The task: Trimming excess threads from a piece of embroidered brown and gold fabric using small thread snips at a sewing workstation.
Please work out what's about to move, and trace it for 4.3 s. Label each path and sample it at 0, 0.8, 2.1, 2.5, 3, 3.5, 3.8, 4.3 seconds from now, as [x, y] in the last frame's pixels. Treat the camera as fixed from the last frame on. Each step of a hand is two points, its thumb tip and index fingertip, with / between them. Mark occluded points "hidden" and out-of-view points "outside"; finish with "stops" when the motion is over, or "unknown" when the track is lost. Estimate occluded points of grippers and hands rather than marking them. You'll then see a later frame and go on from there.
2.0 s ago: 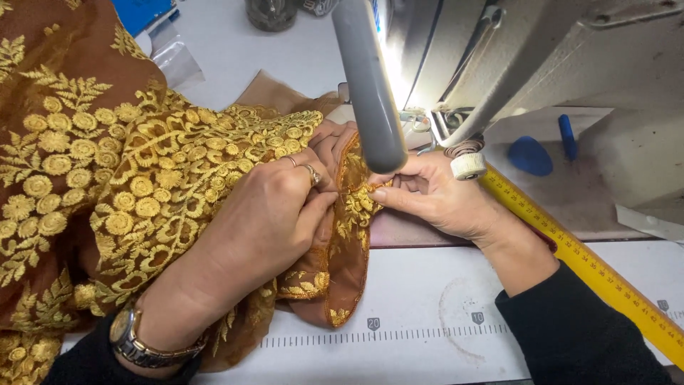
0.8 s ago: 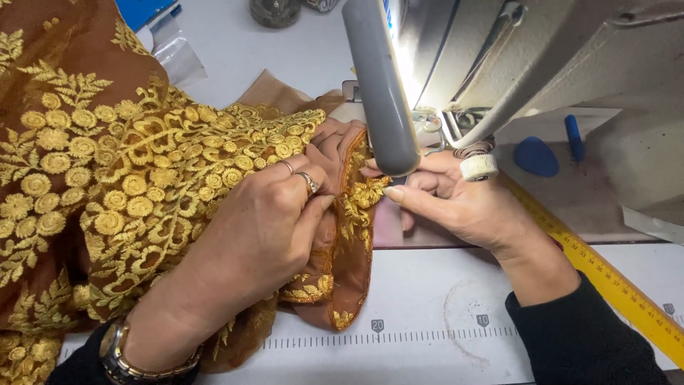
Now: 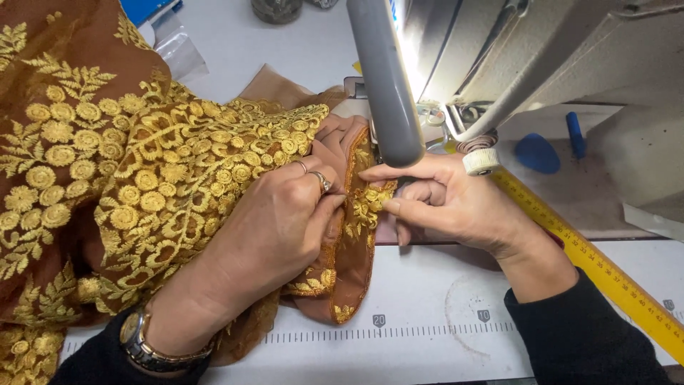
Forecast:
brown fabric with gold embroidery: [176, 180] [172, 181] [180, 195] [176, 183] stops
left hand: [338, 198]/[327, 218] [381, 228]/[340, 204] [379, 245]/[356, 261] [367, 228]/[350, 227] [365, 208]/[351, 236] [372, 221]/[350, 252] [383, 244]/[367, 259] [377, 244]/[359, 260]
right hand: [386, 208]/[359, 174] [405, 178]/[398, 195] [421, 246]/[417, 250] [384, 212]/[377, 184] [377, 188]/[374, 184] [435, 169]/[447, 189] [381, 190]/[373, 195] [401, 189]/[375, 187]

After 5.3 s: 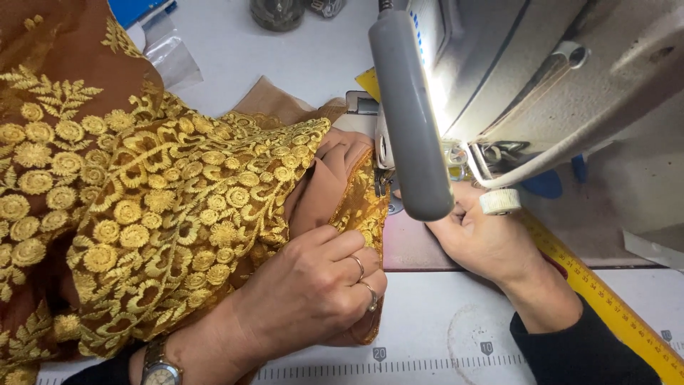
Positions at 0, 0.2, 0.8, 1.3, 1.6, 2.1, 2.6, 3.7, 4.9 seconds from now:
right hand: [411, 203]/[411, 209] [401, 209]/[381, 208] [413, 213]/[397, 211] [405, 209]/[383, 204] [399, 212]/[373, 205] [411, 215]/[389, 210] [405, 212]/[380, 210] [406, 209]/[379, 201] [419, 218]/[391, 207]

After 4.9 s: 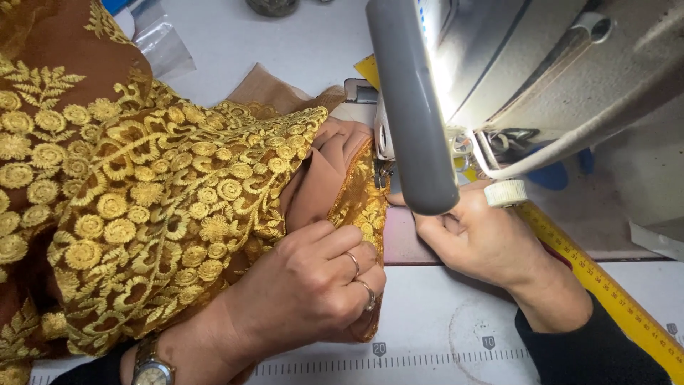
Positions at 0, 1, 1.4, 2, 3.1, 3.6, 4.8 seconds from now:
left hand: [374, 262]/[352, 291] [373, 264]/[351, 289] [370, 262]/[350, 292] [373, 264]/[350, 292] [375, 258]/[364, 270] [375, 269]/[352, 285] [378, 275]/[352, 300]
right hand: [419, 211]/[390, 200] [390, 235]/[372, 237] [390, 233]/[373, 233] [392, 212]/[457, 230] [415, 226]/[382, 221] [376, 248]/[375, 246] [378, 228]/[370, 227]

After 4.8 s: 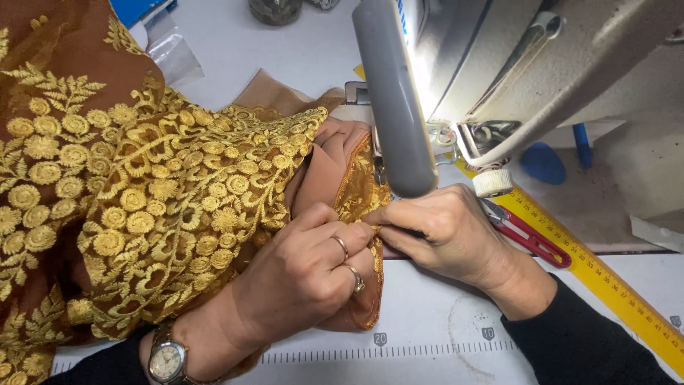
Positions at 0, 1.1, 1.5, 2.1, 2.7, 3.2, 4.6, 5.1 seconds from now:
left hand: [374, 263]/[351, 287] [373, 267]/[355, 286] [370, 259]/[355, 284] [364, 264]/[349, 290] [366, 257]/[348, 286] [369, 256]/[351, 285] [368, 255]/[350, 284] [359, 252]/[337, 280]
right hand: [376, 221]/[368, 221] [405, 194]/[429, 218] [400, 221]/[374, 214] [421, 204]/[460, 223] [401, 200]/[405, 220] [402, 202]/[379, 195] [400, 204]/[382, 199] [373, 234]/[368, 224]

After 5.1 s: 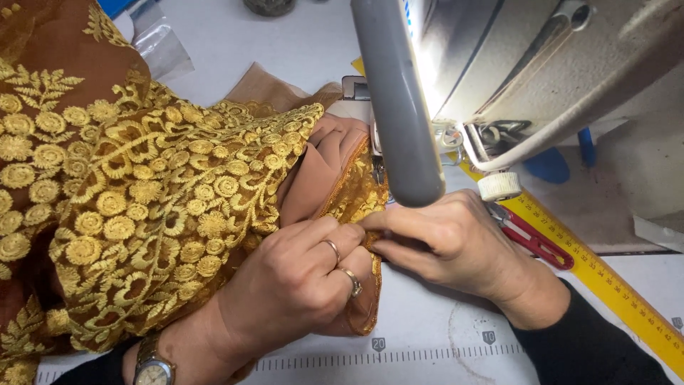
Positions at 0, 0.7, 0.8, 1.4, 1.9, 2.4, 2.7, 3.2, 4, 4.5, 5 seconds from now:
left hand: [358, 258]/[335, 287] [366, 263]/[335, 292] [359, 268]/[335, 288] [363, 262]/[349, 288] [361, 259]/[338, 290] [390, 275]/[352, 281] [399, 266]/[379, 290] [408, 280]/[389, 294] outside/[378, 340] [372, 243]/[369, 207] [369, 252]/[380, 231]
right hand: [373, 237]/[367, 225] [378, 224]/[379, 227] [375, 226]/[372, 224] [393, 231]/[375, 230] [428, 202]/[463, 220] [387, 295]/[377, 286] [421, 306]/[413, 310] [424, 249]/[406, 244] [415, 248]/[382, 239] stops

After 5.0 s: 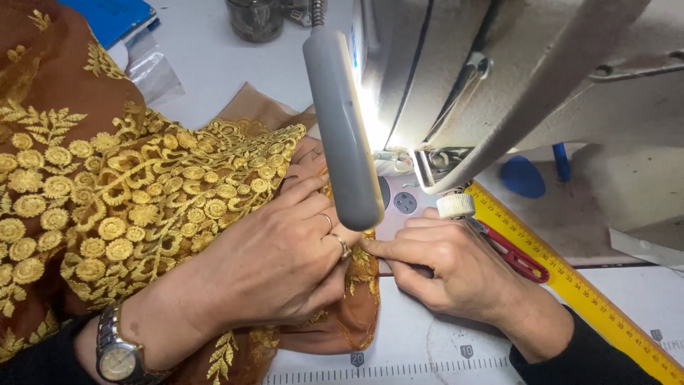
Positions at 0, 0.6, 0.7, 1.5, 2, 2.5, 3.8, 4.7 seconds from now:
left hand: [347, 263]/[358, 243] [351, 268]/[348, 243] [350, 270]/[348, 240] [347, 278]/[360, 222] [349, 275]/[362, 218] [347, 279]/[365, 217] [350, 278]/[355, 225] [355, 274]/[361, 221]
right hand: [389, 257]/[364, 248] [386, 253]/[360, 248] [393, 242]/[370, 237] [378, 220]/[377, 214] [379, 220]/[389, 231] [428, 165]/[436, 167] [405, 217]/[419, 231] [403, 221]/[425, 238]

